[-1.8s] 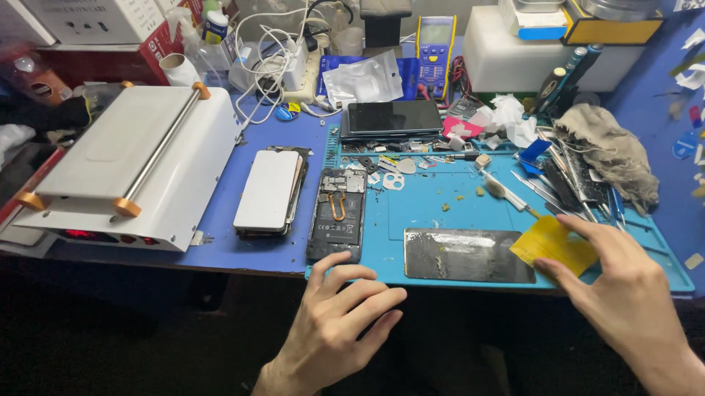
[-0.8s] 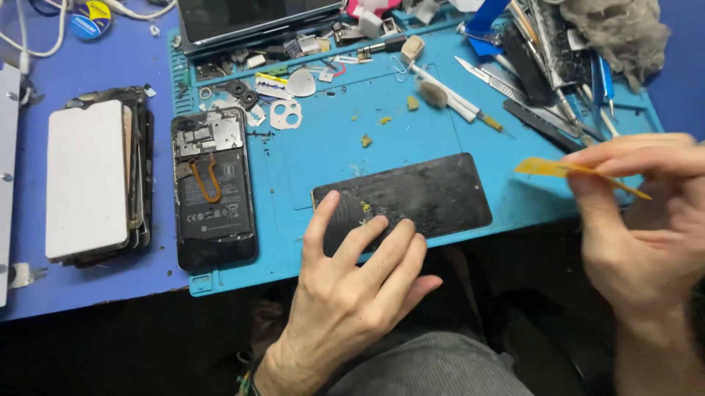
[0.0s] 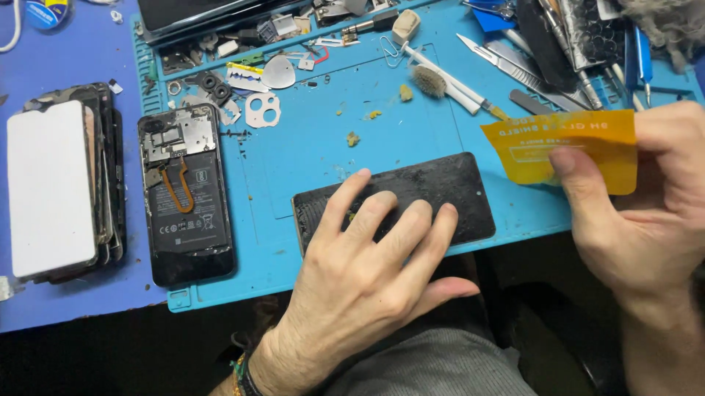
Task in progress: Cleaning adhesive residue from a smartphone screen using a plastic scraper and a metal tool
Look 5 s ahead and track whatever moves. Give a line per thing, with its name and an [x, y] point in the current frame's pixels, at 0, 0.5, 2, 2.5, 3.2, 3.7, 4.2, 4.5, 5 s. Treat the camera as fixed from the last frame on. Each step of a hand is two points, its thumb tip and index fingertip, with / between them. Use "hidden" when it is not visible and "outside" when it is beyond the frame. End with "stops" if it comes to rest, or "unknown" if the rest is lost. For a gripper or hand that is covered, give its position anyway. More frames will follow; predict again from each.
yellow plastic sheet: [564, 151] [566, 153] [564, 153] [564, 154] [570, 151] [579, 148] [591, 205] outside [328, 374]
black phone screen with glue residue: [394, 207] [392, 221] [396, 226] [398, 225] [394, 217] [396, 221] [394, 227] stops
left hand: [484, 286]/[447, 212] [508, 333]/[458, 212] [459, 266]/[456, 242] [451, 264]/[456, 228] [533, 346]/[451, 215] [481, 359]/[452, 307] [369, 366]/[375, 348] outside/[350, 380] [293, 386]/[292, 366]
right hand: [564, 142]/[594, 135] [568, 139]/[587, 140] [563, 144]/[582, 134] [562, 148]/[584, 131] [567, 146]/[595, 141] [569, 146]/[601, 132] [612, 210]/[602, 190] outside/[379, 376] [340, 351]/[356, 341]

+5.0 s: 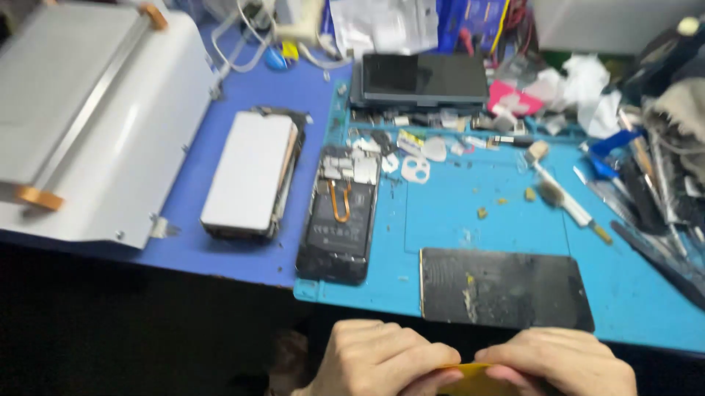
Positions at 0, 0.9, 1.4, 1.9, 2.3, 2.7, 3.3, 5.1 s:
yellow plastic sheet: [471, 377] [471, 373] [474, 377] [477, 371] [459, 385] [457, 386] [463, 389] [387, 330]
left hand: [459, 370]/[453, 356] [455, 354]/[461, 351] [463, 371]/[465, 355] [475, 362]/[479, 375] [464, 374]/[464, 382] [467, 370]/[462, 382] [472, 373]/[466, 381] [382, 323]/[402, 307]
right hand: [480, 364]/[478, 366] [485, 373]/[477, 359] [509, 373]/[503, 364] [511, 381]/[505, 366] [683, 249]/outside outside outside unknown

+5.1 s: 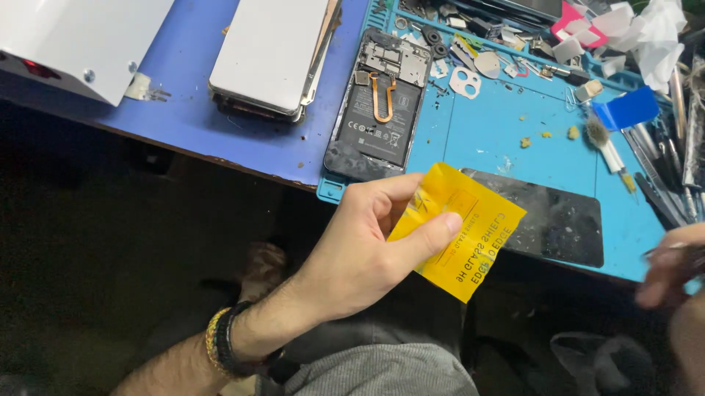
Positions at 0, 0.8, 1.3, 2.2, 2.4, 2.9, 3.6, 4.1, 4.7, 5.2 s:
yellow plastic sheet: [456, 231] [429, 219] [422, 220] [429, 240] [426, 239] [420, 233] [424, 243] [423, 241] [428, 264] [435, 267]
small metal scissors: hidden [528, 273] [492, 287] [495, 300] [492, 301] [489, 303] [485, 297] [478, 291] [487, 290] [489, 283]
left hand: [457, 221]/[474, 209] [449, 211]/[456, 208] [451, 218]/[454, 211] [459, 244]/[457, 238] [458, 246]/[456, 238] [452, 239]/[452, 226] [459, 252]/[447, 261] [460, 253]/[443, 262] [463, 282]/[444, 287] [462, 281]/[438, 287]

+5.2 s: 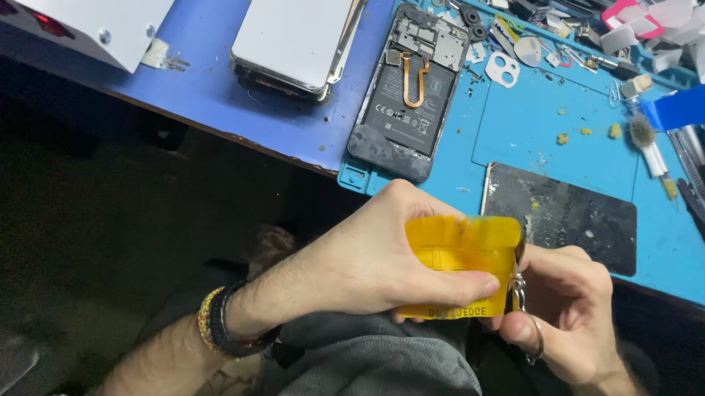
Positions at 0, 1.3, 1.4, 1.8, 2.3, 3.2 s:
yellow plastic sheet: [463, 265] [462, 260] [458, 248] [456, 255] [451, 251] [598, 300]
small metal scissors: [519, 286] outside outside outside outside hidden
left hand: [492, 283]/[466, 287] [496, 273]/[465, 280] [492, 269]/[474, 277] [491, 278]/[478, 281] [481, 267]/[478, 253] [617, 331]/[630, 296]
right hand: [511, 325]/[490, 310] outside outside outside outside [616, 293]/[607, 287]

